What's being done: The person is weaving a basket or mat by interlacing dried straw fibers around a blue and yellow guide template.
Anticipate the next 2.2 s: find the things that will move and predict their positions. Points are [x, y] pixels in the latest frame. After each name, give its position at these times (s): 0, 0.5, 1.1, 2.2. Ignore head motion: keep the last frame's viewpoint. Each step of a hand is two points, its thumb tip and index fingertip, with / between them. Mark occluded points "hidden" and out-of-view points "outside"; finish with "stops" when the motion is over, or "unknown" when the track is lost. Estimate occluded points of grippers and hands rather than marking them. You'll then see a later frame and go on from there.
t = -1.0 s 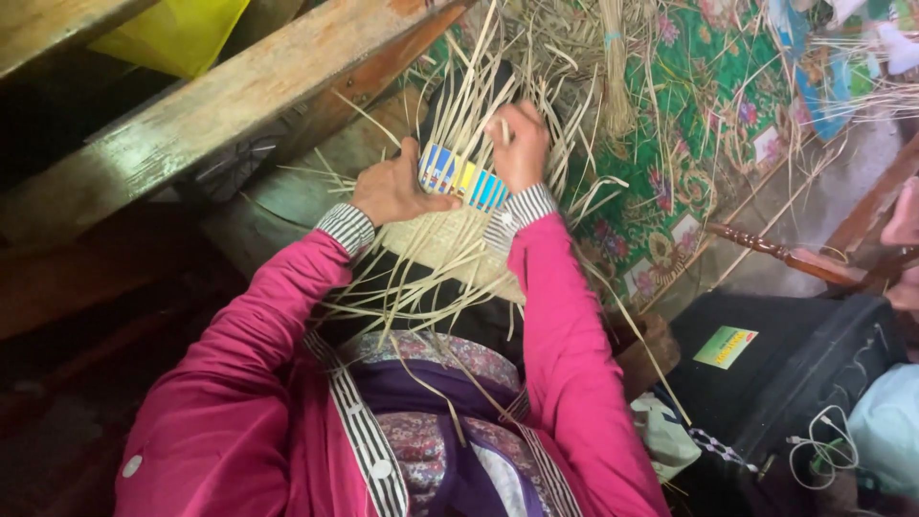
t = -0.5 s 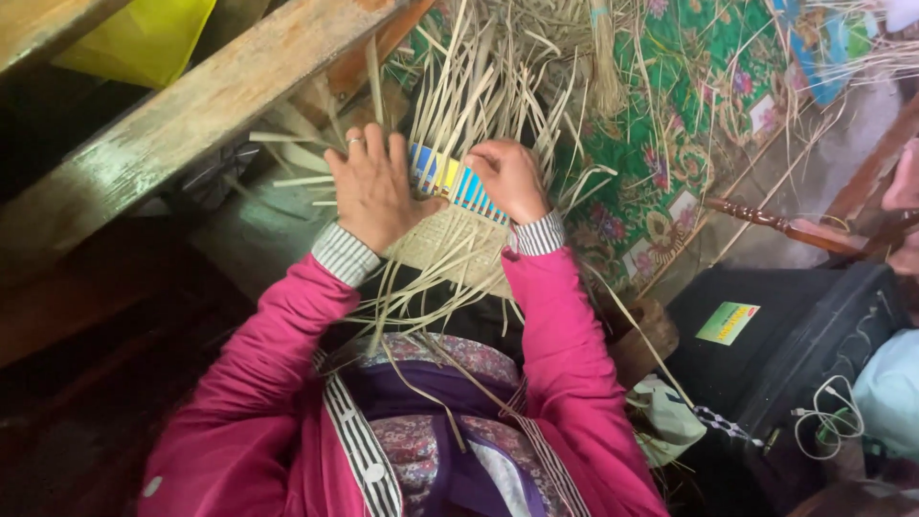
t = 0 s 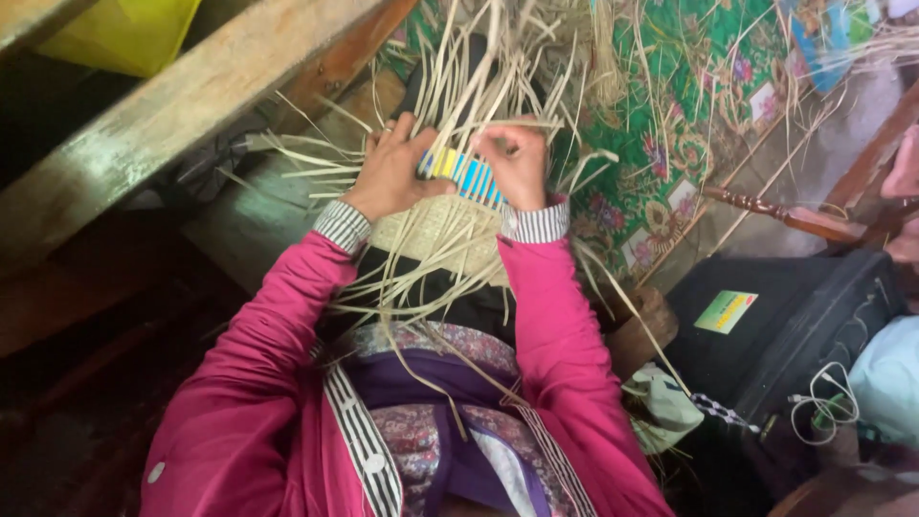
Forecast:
woven straw mat with loose ends: [445, 234] [456, 229] [426, 235] [440, 234]
dried straw strand: [488, 112] [497, 269] hidden hidden
right hand: [469, 134]/[477, 129] [409, 284]/[404, 284] [448, 234]/[430, 235] [461, 147]/[459, 148]

